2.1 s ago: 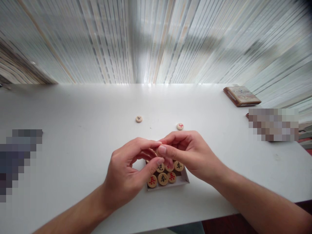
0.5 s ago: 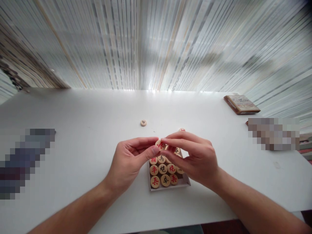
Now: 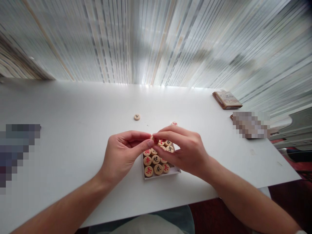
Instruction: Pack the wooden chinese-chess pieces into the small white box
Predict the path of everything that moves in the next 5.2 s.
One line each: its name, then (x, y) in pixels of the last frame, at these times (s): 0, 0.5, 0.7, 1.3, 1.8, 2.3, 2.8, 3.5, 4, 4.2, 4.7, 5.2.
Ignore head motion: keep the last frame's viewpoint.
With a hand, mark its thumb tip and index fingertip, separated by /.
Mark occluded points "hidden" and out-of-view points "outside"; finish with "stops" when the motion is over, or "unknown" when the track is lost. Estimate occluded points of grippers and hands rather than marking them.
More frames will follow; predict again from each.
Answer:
round wooden chess piece with red character: (156, 140) (175, 168) (174, 170) (168, 169) stops
left hand: (157, 143)/(152, 137) (150, 133)/(150, 137) (151, 133)/(150, 138) (151, 133)/(150, 138) (150, 134)/(150, 138) (149, 133)/(150, 137) (146, 131)/(147, 135) (128, 117)/(129, 119) (135, 124)/(135, 126) (136, 125)/(137, 127) (139, 127)/(140, 129) (139, 128)/(140, 129)
right hand: (155, 143)/(152, 142) (179, 172)/(172, 169) (177, 173)/(172, 172) (173, 174)/(169, 174) (172, 177)/(168, 175) (174, 174)/(168, 173) (176, 172)/(170, 169) (179, 115)/(178, 116) (171, 127)/(172, 126) (172, 124)/(173, 123) (173, 124)/(173, 118) (172, 125)/(170, 120)

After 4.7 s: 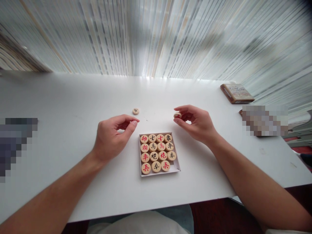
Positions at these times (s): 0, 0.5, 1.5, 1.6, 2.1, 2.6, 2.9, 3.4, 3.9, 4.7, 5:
round wooden chess piece with red character: (177, 116) (174, 117) (176, 118) (179, 123) hidden hidden hidden hidden (171, 122) stops
left hand: (137, 121)/(138, 124) (136, 123)/(138, 124) (139, 125)/(140, 126) (139, 126)/(140, 127) (139, 125)/(141, 127) (140, 125)/(142, 127) stops
right hand: (174, 119)/(174, 112) (172, 120)/(171, 115) (174, 118)/(173, 117) (178, 121)/(175, 123) (189, 168)/(171, 180) (186, 168)/(169, 177) (186, 168)/(169, 177) (177, 144)/(165, 146) (170, 123)/(173, 120) (171, 120)/(173, 119) (171, 120)/(172, 119)

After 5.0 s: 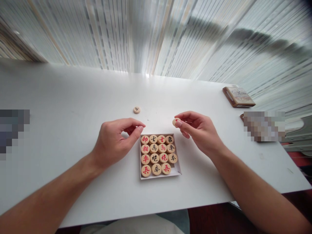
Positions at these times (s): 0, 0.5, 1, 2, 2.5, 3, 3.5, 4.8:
right hand: (173, 121)/(174, 120) (172, 124)/(174, 121) (172, 123)/(173, 121) (171, 127)/(174, 121) (171, 128)/(174, 121) (171, 126)/(174, 122) (171, 126)/(173, 122) (170, 128)/(173, 122)

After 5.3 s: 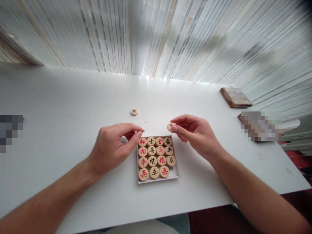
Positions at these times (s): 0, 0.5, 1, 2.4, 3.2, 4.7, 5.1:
round wooden chess piece with red character: (172, 127) (172, 127) (171, 127) (162, 147) (163, 148) stops
left hand: (140, 132)/(143, 134) (140, 132)/(143, 135) (140, 132)/(143, 135) (160, 149)/(174, 146) (160, 152)/(173, 148) (163, 149)/(173, 144) (166, 150)/(173, 145)
right hand: (168, 130)/(171, 125) (168, 132)/(171, 125) (167, 132)/(171, 125) (158, 153)/(163, 146) (158, 156)/(165, 149) (160, 155)/(164, 148) (160, 160)/(165, 149)

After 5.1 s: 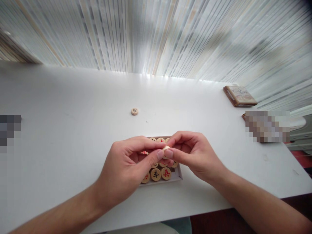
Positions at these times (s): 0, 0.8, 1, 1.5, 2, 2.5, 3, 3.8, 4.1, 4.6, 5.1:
left hand: (168, 153)/(176, 147) (168, 153)/(176, 152) (170, 153)/(177, 149) (167, 147)/(169, 137) (172, 160)/(171, 138) (165, 153)/(174, 139) (165, 150)/(174, 143) (166, 149)/(171, 142) (166, 149)/(167, 137) (169, 156)/(169, 137) (167, 158)/(170, 145)
right hand: (162, 163)/(167, 151) (162, 160)/(167, 151) (165, 154)/(165, 148) (165, 151)/(163, 141) (166, 145)/(163, 142) (165, 157)/(164, 142) (162, 158)/(164, 147) (164, 153)/(163, 146) (165, 150)/(160, 138) (163, 158)/(158, 138) (164, 166)/(160, 148)

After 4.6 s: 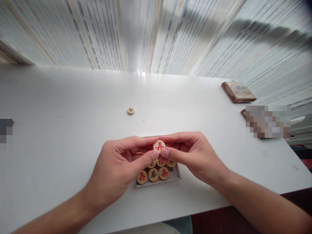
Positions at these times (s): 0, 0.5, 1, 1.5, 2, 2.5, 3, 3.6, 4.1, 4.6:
round wooden chess piece with red character: (159, 147) (161, 152) (162, 156) (164, 156) (163, 158) (165, 160) (165, 159) (162, 153) (162, 149) (161, 146)
left hand: (166, 156)/(165, 137) (164, 158)/(166, 145) (165, 163)/(173, 146) (162, 161)/(172, 150) (164, 164)/(171, 153) (161, 164)/(173, 154) (167, 167)/(174, 156) (161, 161)/(162, 149) (156, 155)/(163, 144) (156, 152)/(160, 145)
right hand: (158, 158)/(154, 137) (160, 167)/(156, 148) (160, 159)/(159, 154) (163, 173)/(162, 151) (162, 157)/(160, 153) (162, 174)/(163, 157) (163, 165)/(162, 157) (163, 156)/(156, 148) (162, 161)/(159, 141) (162, 155)/(161, 141)

